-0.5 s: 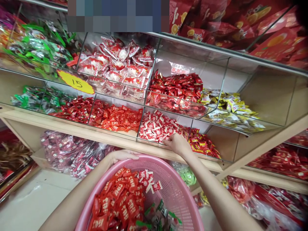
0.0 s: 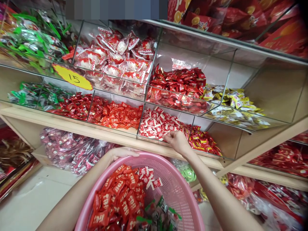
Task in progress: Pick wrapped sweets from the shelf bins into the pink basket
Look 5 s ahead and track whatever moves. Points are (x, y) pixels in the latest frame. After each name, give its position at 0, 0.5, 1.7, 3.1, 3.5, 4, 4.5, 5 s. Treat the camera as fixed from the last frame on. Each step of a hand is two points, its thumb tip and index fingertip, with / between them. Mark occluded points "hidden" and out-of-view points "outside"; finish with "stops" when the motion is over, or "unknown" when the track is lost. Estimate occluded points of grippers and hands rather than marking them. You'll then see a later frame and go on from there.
red-and-white wrapped sweet: (165, 135) (156, 172) hidden hidden hidden hidden hidden hidden
red-and-white wrapped sweet: hidden hidden hidden (160, 160) (151, 179) hidden hidden hidden
right hand: (164, 136)/(169, 143) (161, 170)/(163, 178) (156, 175)/(158, 181) (167, 156)/(169, 163) (152, 182)/(160, 189) (163, 152)/(164, 159) (173, 137)/(175, 137) (171, 139)/(174, 140)

